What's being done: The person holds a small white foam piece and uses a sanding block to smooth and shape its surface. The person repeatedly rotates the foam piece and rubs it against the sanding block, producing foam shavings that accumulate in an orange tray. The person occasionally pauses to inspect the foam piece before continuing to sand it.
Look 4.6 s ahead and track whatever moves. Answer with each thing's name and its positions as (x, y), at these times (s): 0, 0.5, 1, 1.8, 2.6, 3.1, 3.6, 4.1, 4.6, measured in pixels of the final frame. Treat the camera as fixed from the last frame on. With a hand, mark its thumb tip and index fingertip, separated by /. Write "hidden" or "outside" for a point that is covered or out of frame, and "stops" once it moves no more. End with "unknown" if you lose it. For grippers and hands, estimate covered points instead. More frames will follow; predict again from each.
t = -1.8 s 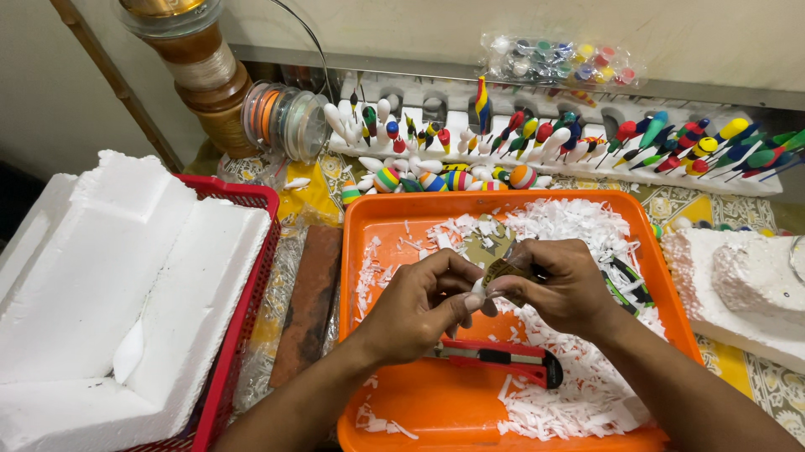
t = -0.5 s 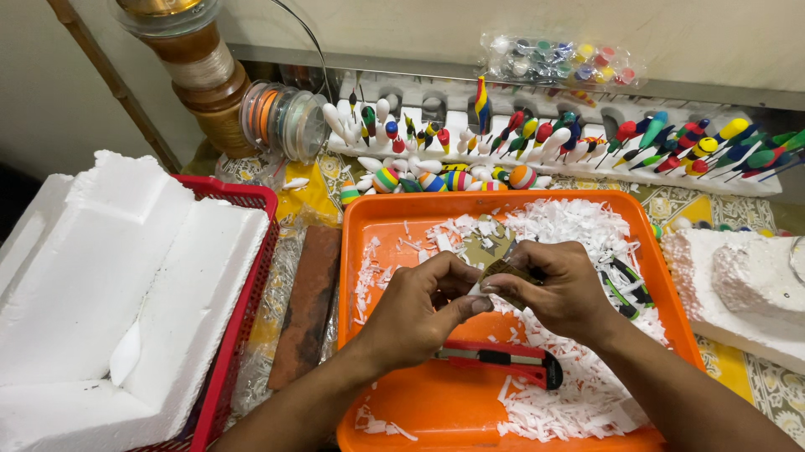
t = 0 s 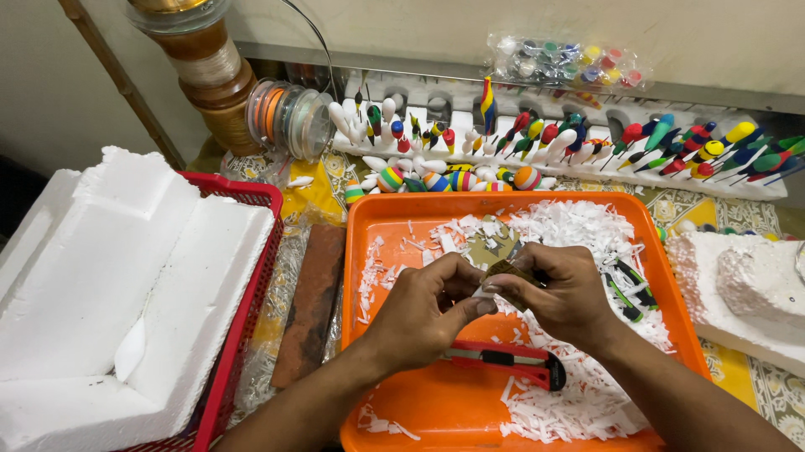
small white foam float: (482, 293) (481, 283) (482, 290) (480, 274) (482, 278) (484, 277) (485, 288) (484, 281) (481, 274)
left hand: (489, 303)/(487, 286) (487, 299)/(483, 280) (489, 301)/(488, 286) (477, 280)/(485, 273) (472, 285)/(483, 273) (478, 285)/(487, 272) (482, 296)/(489, 285) (481, 296)/(482, 276) (479, 286)/(481, 267)
right hand: (490, 277)/(513, 289) (490, 274)/(513, 286) (491, 274)/(503, 282) (510, 268)/(514, 276) (494, 277)/(515, 288) (503, 275)/(508, 282) (489, 279)/(506, 290) (497, 274)/(512, 285) (504, 268)/(521, 279)

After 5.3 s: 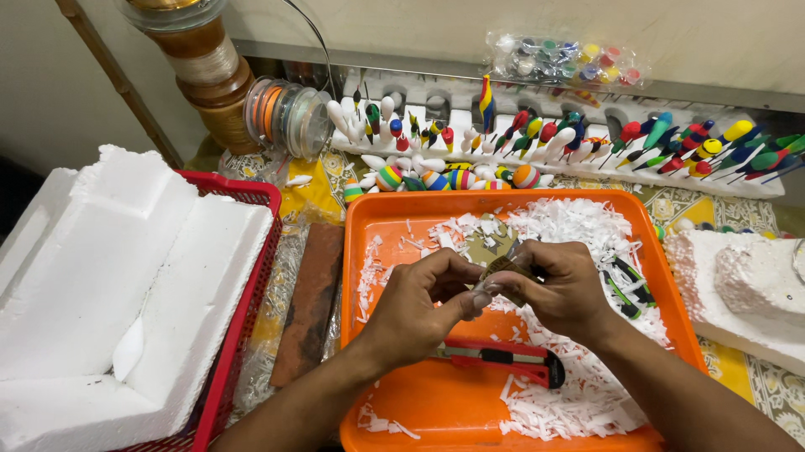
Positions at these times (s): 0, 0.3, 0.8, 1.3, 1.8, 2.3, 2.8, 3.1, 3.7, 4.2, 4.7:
small white foam float: (482, 288) (480, 287) (478, 277) (481, 288) (476, 272) (483, 287) (479, 275) stops
left hand: (483, 300)/(482, 280) (483, 299)/(478, 282) (485, 293)/(477, 269) (484, 299)/(480, 283) (475, 284)/(473, 268) (486, 304)/(480, 281) (481, 292)/(474, 252) (487, 304)/(486, 274) (475, 281)/(480, 267) (484, 299)/(488, 273) (486, 297)/(484, 269)
right hand: (484, 278)/(508, 288) (487, 275)/(506, 288) (497, 277)/(509, 285) (487, 277)/(505, 288) (498, 273)/(517, 283) (493, 277)/(511, 286) (503, 273)/(520, 281) (493, 276)/(506, 286) (497, 270)/(511, 280) (493, 276)/(503, 283) (503, 268)/(520, 277)

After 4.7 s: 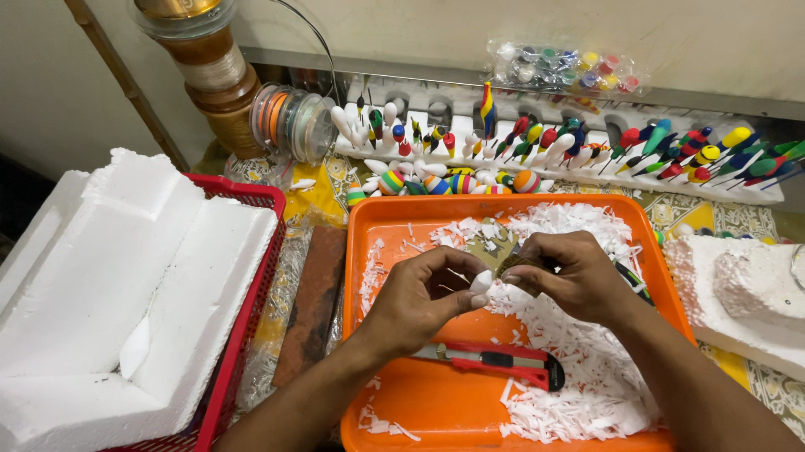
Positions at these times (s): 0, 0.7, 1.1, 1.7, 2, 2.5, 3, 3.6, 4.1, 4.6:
small white foam float: (482, 282) (466, 263) (470, 265) (478, 285) (480, 279) (481, 279) (484, 282) (477, 265) (471, 260) (471, 257)
folded brown sandpaper piece: (513, 262) (504, 253) (511, 255) (495, 273) (509, 266) (502, 277) (500, 277) (511, 242) (528, 247) (491, 249)
left hand: (487, 300)/(484, 271) (472, 281)/(473, 250) (479, 286)/(472, 256) (490, 305)/(485, 275) (485, 303)/(479, 273) (489, 304)/(478, 276) (487, 305)/(482, 278) (481, 282)/(482, 245) (477, 280)/(470, 249) (474, 274)/(468, 249)
right hand: (503, 271)/(520, 280) (506, 255)/(506, 257) (515, 250)/(510, 258) (487, 281)/(499, 273) (506, 273)/(519, 268) (496, 285)/(512, 277) (493, 288)/(508, 280) (522, 250)/(516, 240) (518, 251)/(509, 249) (488, 258)/(482, 273)

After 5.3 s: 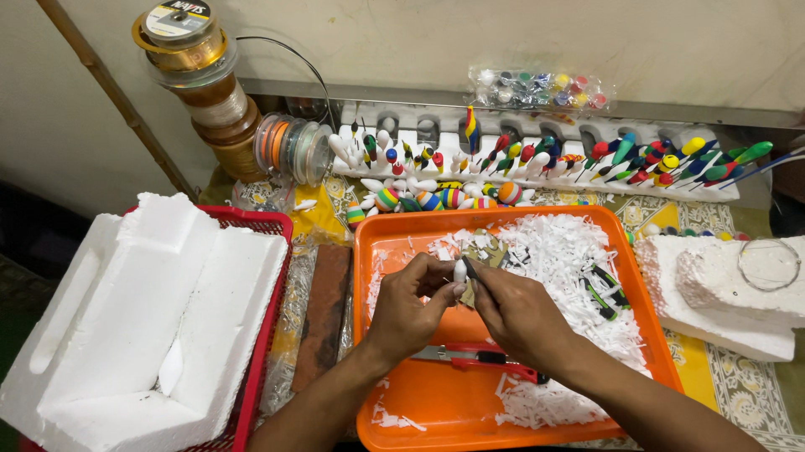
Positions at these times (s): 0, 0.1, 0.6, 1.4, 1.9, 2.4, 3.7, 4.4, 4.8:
left hand: (461, 288)/(456, 275) (460, 287)/(455, 273) (462, 288)/(454, 277) (453, 277)/(449, 269) (457, 278)/(451, 265) (453, 273)/(449, 260) (455, 278)/(454, 259) stops

